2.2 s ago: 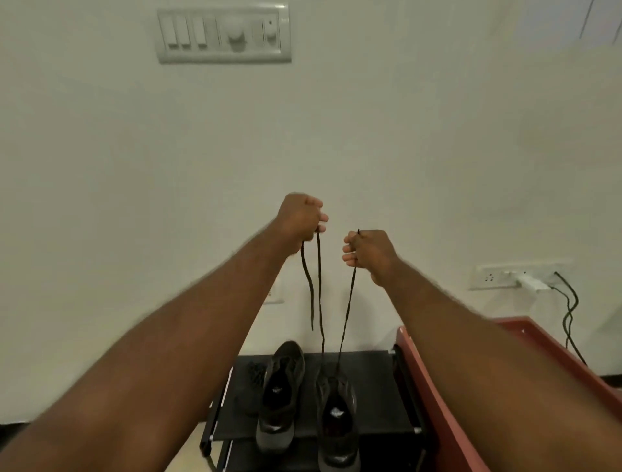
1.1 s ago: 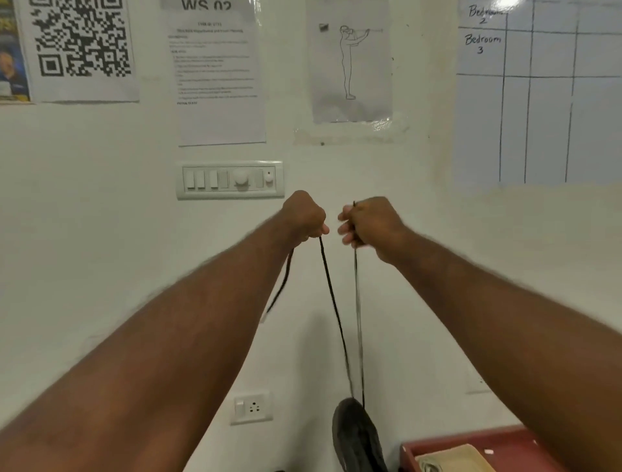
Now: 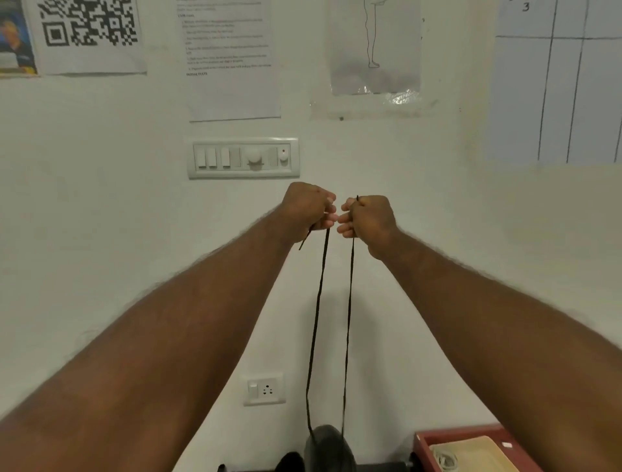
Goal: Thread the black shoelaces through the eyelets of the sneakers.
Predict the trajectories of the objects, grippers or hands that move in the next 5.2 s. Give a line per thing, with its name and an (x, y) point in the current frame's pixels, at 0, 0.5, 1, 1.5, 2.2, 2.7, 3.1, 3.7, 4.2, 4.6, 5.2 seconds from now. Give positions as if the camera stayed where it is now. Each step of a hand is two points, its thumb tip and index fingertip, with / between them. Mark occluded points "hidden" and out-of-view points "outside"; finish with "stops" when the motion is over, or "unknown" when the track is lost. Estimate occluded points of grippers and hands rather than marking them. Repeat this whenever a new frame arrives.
black sneaker: (330, 455) (351, 433) (357, 447) (358, 434) (359, 410) (361, 445) outside outside outside outside outside
black shoelace: (347, 336) (343, 314) (353, 331) (348, 328) (354, 330) (360, 333) (339, 343) (320, 418) (327, 435) (335, 417) (369, 342)
left hand: (325, 207)/(333, 205) (313, 208)/(315, 210) (328, 235)/(330, 230) (330, 231)/(331, 234) (357, 230)/(359, 233) (358, 240)/(354, 243) (332, 259)/(331, 265) (315, 364)/(317, 370) (325, 386)/(328, 391) (331, 359)/(332, 364) (370, 257)/(370, 257)
right hand: (349, 207)/(341, 215) (346, 195)/(340, 205) (337, 233)/(336, 243) (346, 233)/(349, 238) (368, 241)/(357, 233) (367, 250)/(367, 233) (356, 322)/(365, 330) (379, 446)/(380, 449) (372, 445)/(368, 443) (378, 444)/(369, 439) (372, 260)/(374, 258)

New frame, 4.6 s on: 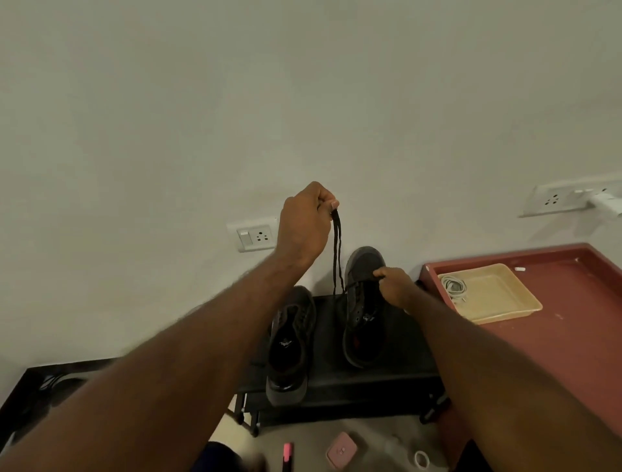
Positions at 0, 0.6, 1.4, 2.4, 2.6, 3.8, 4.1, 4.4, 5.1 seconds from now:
black sneaker: (364, 307) (374, 345) (387, 334) (366, 308) (365, 306) (374, 325) (385, 268) hidden hidden
black shoelace: (338, 261) (387, 166) (397, 131) (329, 275) (330, 295) (380, 179) (416, 119) (405, 117) (400, 87)
left hand: (329, 199)/(332, 205) outside outside (334, 240)/(336, 247) (335, 262)/(336, 267) (395, 5)/(393, 25) outside outside outside
right hand: (386, 280)/(376, 275) outside outside (388, 284)/(392, 286) (377, 288)/(377, 282) (406, 36)/(384, 33) outside outside outside

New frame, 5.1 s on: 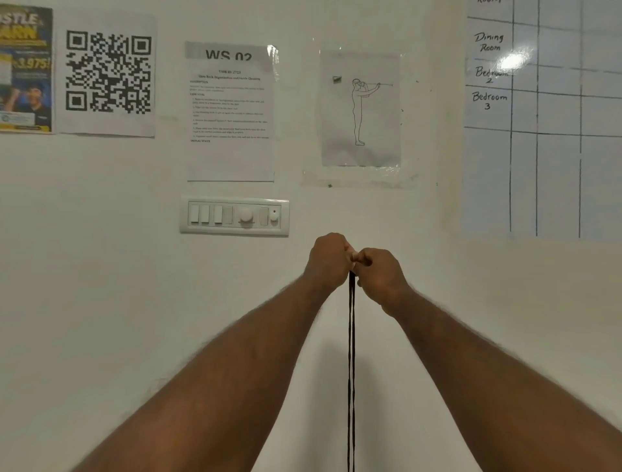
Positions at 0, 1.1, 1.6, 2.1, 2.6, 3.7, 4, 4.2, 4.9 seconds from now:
black shoelace: (352, 370) outside outside outside outside outside outside outside outside
left hand: (344, 256)/(351, 262) (312, 471)/outside outside outside outside outside outside outside outside
right hand: (350, 261)/(351, 270) outside outside outside outside outside outside outside outside

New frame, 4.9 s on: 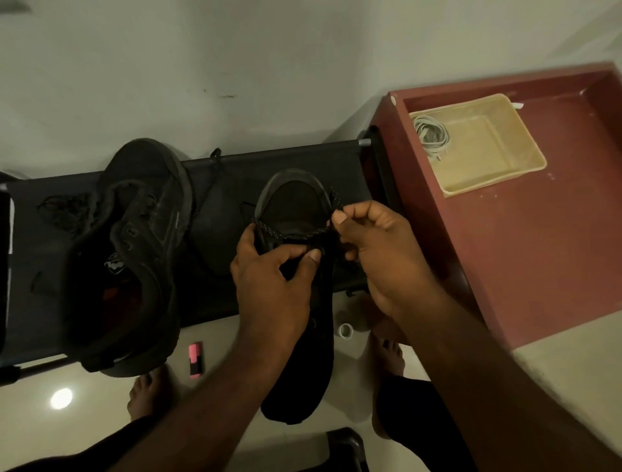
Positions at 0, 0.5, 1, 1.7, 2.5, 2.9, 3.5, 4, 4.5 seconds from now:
black shoelace: (321, 232) (313, 239) (310, 244) (306, 240) (320, 229) (313, 241) (316, 237) (347, 254) (304, 243)
left hand: (314, 249)/(311, 246) (317, 252)/(311, 249) (313, 256)/(316, 251) (306, 256)/(306, 250) (305, 261)/(296, 249) (303, 254)/(300, 241) (309, 250)/(298, 243) (304, 254)/(297, 242) (299, 256)/(287, 235)
right hand: (335, 215)/(333, 217) (326, 234)/(329, 231) (325, 243)/(321, 244) (312, 258)/(315, 233) (342, 213)/(334, 230) (300, 253)/(315, 268) (320, 244)/(329, 256) (350, 209)/(361, 238) (308, 251)/(317, 253)

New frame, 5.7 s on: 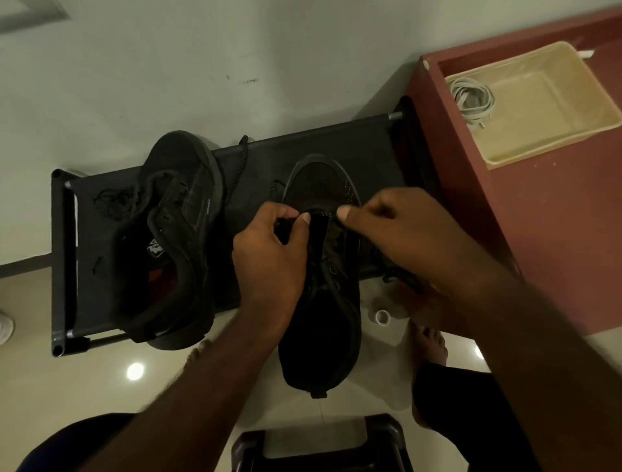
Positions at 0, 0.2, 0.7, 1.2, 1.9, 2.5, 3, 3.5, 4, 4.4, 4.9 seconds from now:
black sneaker: (322, 275) (321, 277) (328, 268) (335, 265) (319, 277) (321, 276) (320, 276) (325, 276) (322, 275) (320, 275) (317, 273)
black shoelace: (328, 211) (319, 220) (317, 200) (332, 196) (325, 211) (359, 216) (330, 219) (329, 209) (335, 227) (315, 212) (310, 210)
left hand: (303, 213)/(298, 216) (300, 219)/(292, 227) (299, 227)/(291, 237) (316, 215)/(293, 214) (322, 234)/(310, 181) (309, 226)/(311, 193) (321, 225)/(316, 203) (320, 236)/(322, 204) (320, 240)/(311, 197) (303, 225)/(294, 200) (282, 204)/(286, 204)
right hand: (337, 211)/(350, 223) (332, 227)/(341, 242) (326, 203)/(331, 228) (340, 207)/(342, 225) (322, 227)/(327, 246) (359, 194)/(376, 209) (331, 221)/(336, 231) (328, 214)/(336, 235) (345, 216)/(347, 221) (333, 224)/(340, 211) (334, 228)/(342, 211)

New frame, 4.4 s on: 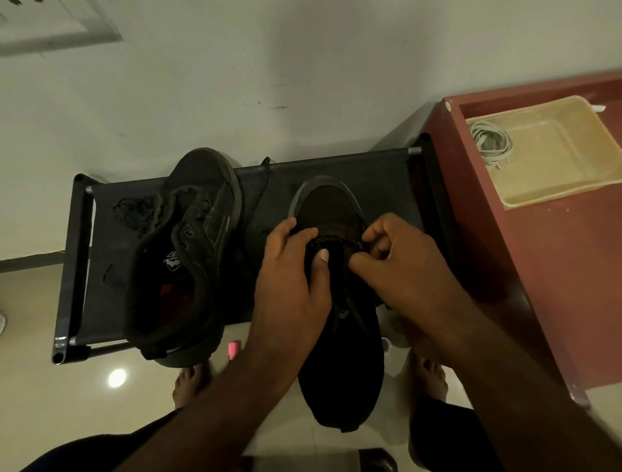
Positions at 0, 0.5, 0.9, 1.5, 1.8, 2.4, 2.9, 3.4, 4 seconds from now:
black sneaker: (337, 304) (335, 302) (334, 303) (329, 299) (327, 302) (327, 302) (327, 302) (327, 302) (317, 318)
black shoelace: (335, 239) (332, 238) (318, 237) (316, 228) (259, 212) (287, 219) (289, 199) (331, 186) (303, 197)
left hand: (323, 251)/(315, 225) (304, 230)/(310, 230) (285, 227)/(292, 231) (303, 239)/(302, 230) (237, 188)/(257, 162) (256, 196)/(262, 180) (236, 192)/(243, 179) (309, 219)/(285, 183) (300, 287)/(302, 243)
right hand: (352, 253)/(360, 240) (352, 257)/(362, 240) (346, 255)/(355, 240) (346, 227)/(349, 226) (286, 244)/(274, 236) (315, 230)/(313, 217) (342, 211)/(324, 197) (373, 191)/(357, 186) (337, 224)/(318, 239)

